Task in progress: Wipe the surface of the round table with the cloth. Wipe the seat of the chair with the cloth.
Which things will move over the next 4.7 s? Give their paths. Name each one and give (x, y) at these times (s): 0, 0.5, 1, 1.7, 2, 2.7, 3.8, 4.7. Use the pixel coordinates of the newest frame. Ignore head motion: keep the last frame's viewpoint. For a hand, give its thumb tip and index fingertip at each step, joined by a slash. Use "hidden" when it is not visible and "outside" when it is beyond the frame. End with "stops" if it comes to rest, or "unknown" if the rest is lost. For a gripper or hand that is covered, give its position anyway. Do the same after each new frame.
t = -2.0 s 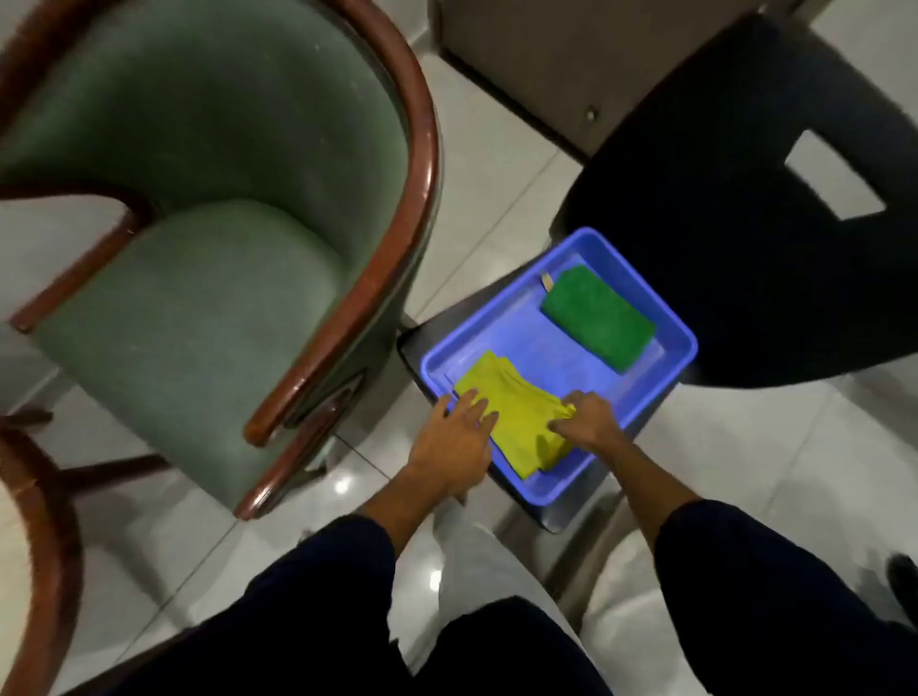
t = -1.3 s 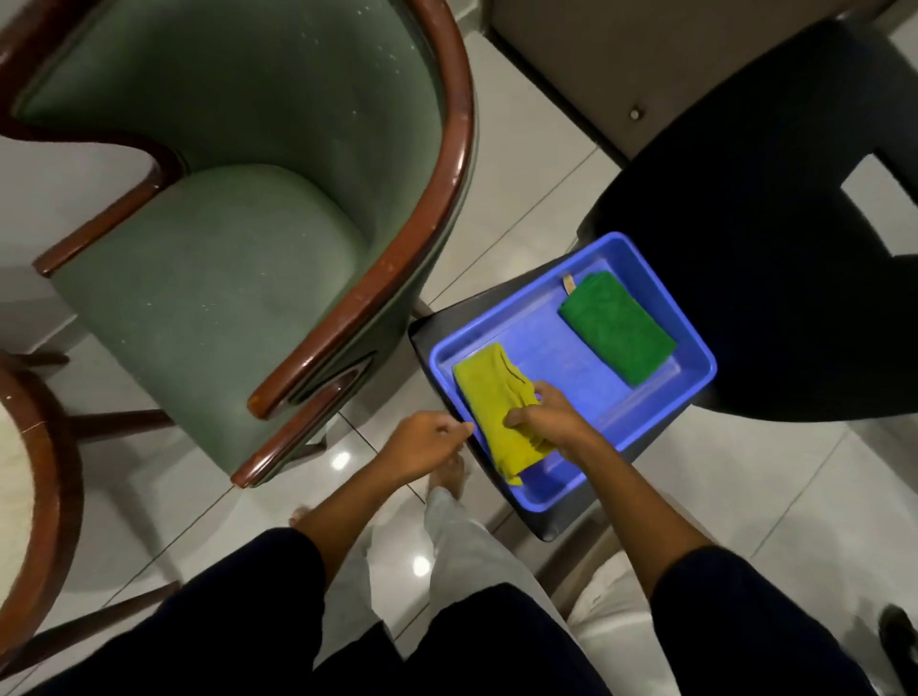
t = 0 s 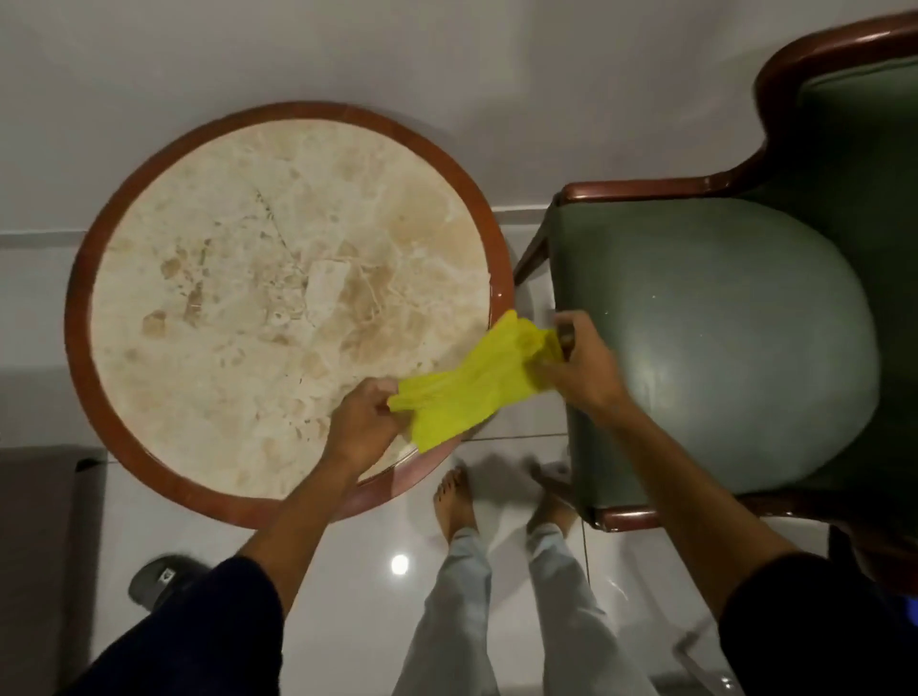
yellow cloth: (473, 382) (462, 278) (453, 331) (439, 357) (544, 404) (725, 388) (750, 376) (612, 238)
left hand: (402, 413)/(400, 390) (356, 318)/(337, 289) (349, 315)/(328, 289) (410, 313)/(396, 283) (518, 399)/(524, 372) (547, 287)/(530, 257) (540, 274)/(519, 265) (545, 277)/(523, 268)
right hand: (531, 364)/(548, 331) (446, 262)/(497, 243) (439, 332)/(455, 287) (445, 391)/(477, 404) (570, 397)/(593, 392) (724, 337)/(771, 348) (718, 356)/(740, 327) (571, 263)/(570, 232)

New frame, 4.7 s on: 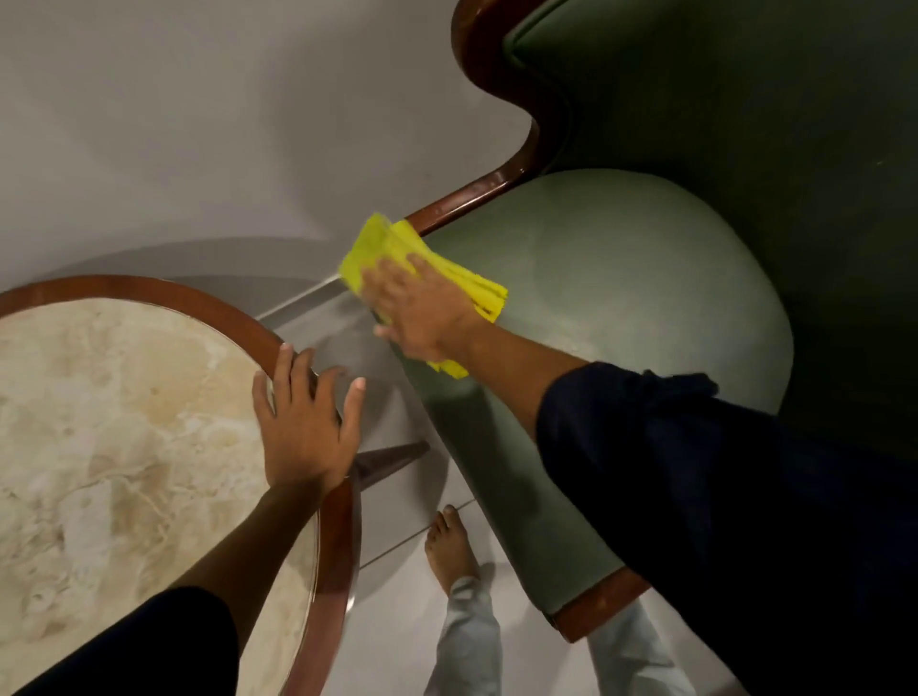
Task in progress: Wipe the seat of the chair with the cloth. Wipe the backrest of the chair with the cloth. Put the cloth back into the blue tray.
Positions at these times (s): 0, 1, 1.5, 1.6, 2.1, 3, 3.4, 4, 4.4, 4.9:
yellow cloth: (423, 291) outside outside outside outside outside outside outside hidden outside
left hand: (353, 385)/(337, 375) outside outside outside outside outside outside outside unknown
right hand: (389, 342)/(376, 304) outside outside outside outside outside outside outside outside outside

